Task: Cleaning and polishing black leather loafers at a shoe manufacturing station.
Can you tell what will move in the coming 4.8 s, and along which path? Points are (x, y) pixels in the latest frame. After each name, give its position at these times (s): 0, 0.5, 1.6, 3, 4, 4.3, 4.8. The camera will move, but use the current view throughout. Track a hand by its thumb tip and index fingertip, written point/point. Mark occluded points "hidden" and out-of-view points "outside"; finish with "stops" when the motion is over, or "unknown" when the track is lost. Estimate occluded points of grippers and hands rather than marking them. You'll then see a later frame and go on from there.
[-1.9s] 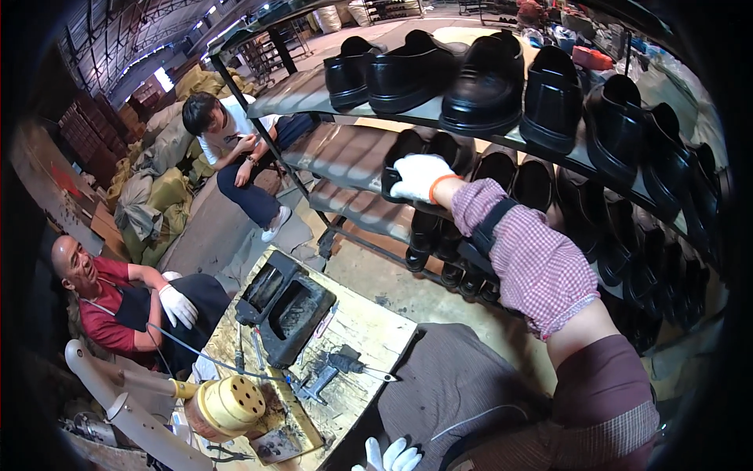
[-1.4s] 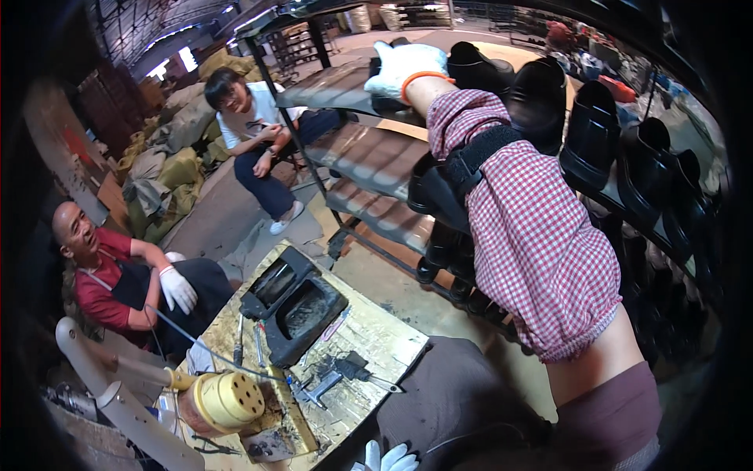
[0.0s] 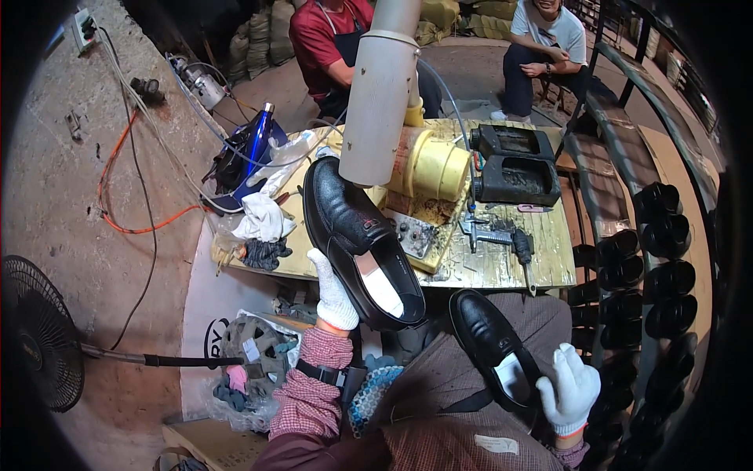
black leather loafer: (362, 241) (345, 258) (433, 360) (383, 296) (361, 311) (357, 310) (335, 269)
dark-headed polishing brush: (525, 257) (525, 257) (469, 345) (546, 320) (452, 332) (455, 333) (585, 286)
left hand: (305, 250)/(373, 230) (329, 258)/(364, 238) (398, 352)/(431, 354) (326, 291)/(387, 272) (332, 299)/(363, 282) (330, 300)/(356, 283) (288, 264)/(322, 243)
right hand: (541, 382)/(559, 353) (534, 287)/(550, 246) (494, 341)/(505, 321) (545, 345)/(554, 315) (465, 362)/(474, 330) (470, 364)/(477, 328) (589, 310)/(595, 289)

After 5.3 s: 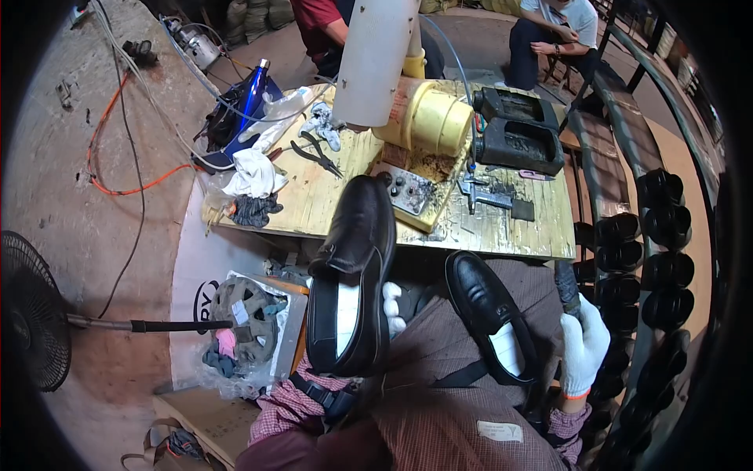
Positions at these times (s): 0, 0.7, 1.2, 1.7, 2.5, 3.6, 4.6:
black leather loafer: (352, 274) (398, 299) (367, 271) (349, 276) (454, 272) (480, 278) (480, 278)
black leather loafer: (489, 316) (489, 316) (489, 316) (489, 316) (489, 316) (347, 208) (353, 194)
dark-headed polishing brush: (568, 292) (543, 279) (535, 225) (535, 230) (535, 230) (535, 230) (532, 223)
left hand: (348, 279)/(383, 283) (334, 298)/(417, 299) (338, 300)/(362, 276) (314, 283)/(385, 282) (406, 296)/(414, 259) (307, 234)/(379, 224) (319, 208)/(356, 202)
right hand: (567, 320)/(572, 298) (544, 302)/(552, 280) (536, 253)/(545, 227) (530, 297)/(553, 254) (495, 343)/(500, 301) (540, 308)/(552, 277) (535, 248)/(548, 217)

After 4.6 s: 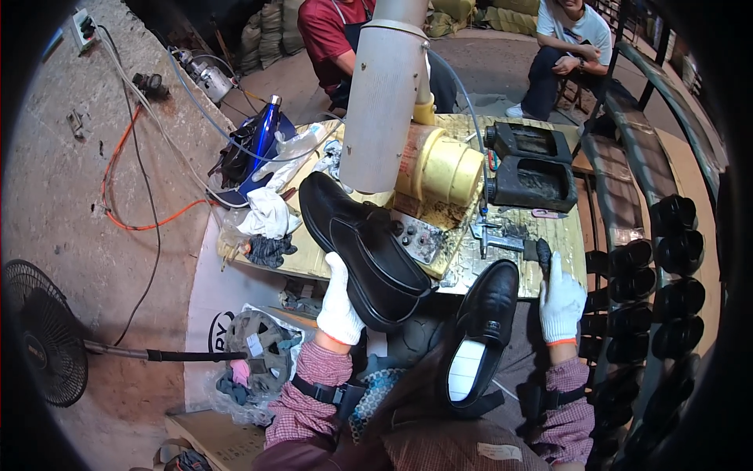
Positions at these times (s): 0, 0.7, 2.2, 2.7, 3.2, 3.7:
black leather loafer: (362, 250) (430, 362) (424, 357) (412, 346) (416, 344) (444, 338)
dark-headed polishing brush: (545, 259) (490, 324) (503, 334) (489, 340) (504, 307) (563, 144)
left hand: (330, 255)/(368, 246) (417, 366)/(446, 375) (416, 328)/(451, 357) (412, 367)/(436, 393) (417, 374)/(433, 400) (435, 362)/(447, 389)
right hand: (548, 283)/(561, 252) (484, 365)/(501, 327) (505, 367)/(523, 343) (502, 366)/(520, 331) (523, 324)/(541, 307) (571, 152)/(569, 143)

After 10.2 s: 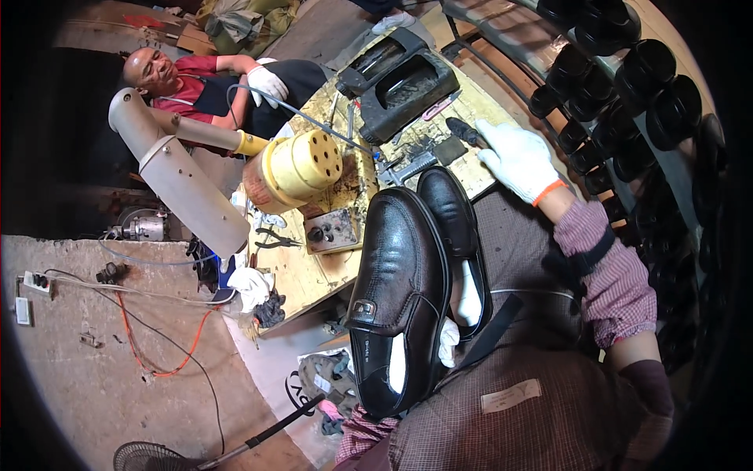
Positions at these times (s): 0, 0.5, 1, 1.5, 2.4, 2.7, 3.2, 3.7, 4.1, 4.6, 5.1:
dark-headed polishing brush: (471, 137) (477, 137) (477, 137) (477, 137) (477, 137) (477, 137) (477, 137) (477, 137) (469, 140) (470, 278) (478, 259)
small dark square pad: (448, 151) (448, 151) (444, 150) (420, 242) (435, 317) (431, 312) (456, 201) (447, 164) (457, 160) stops
right hand: (486, 153)/(483, 124) (461, 300)/(445, 247) (446, 152)/(431, 139) (439, 270)/(431, 234) (453, 325)/(455, 314) (454, 322)/(458, 315) (462, 265)/(458, 252) (461, 168)/(445, 152) (486, 153)/(479, 129) (503, 278)/(492, 244) (498, 294)/(493, 252)

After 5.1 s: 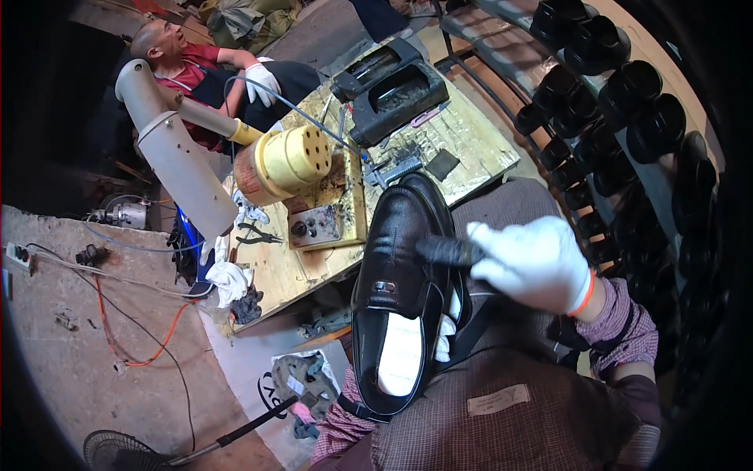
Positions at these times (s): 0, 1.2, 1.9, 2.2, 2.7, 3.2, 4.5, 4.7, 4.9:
black leather loafer: (445, 230) (430, 245) hidden hidden hidden (472, 257) hidden hidden hidden
black leather loafer: hidden (371, 292) (464, 268) (469, 258) (444, 262) (422, 279) outside stops
dark-headed polishing brush: (456, 252) (456, 141) stops
right hand: (476, 286)/(471, 245) (455, 269)/(456, 231) (495, 283)/(501, 251) (500, 270)/(505, 240) (485, 290)/(487, 230) (473, 379)/(443, 330) outside unknown

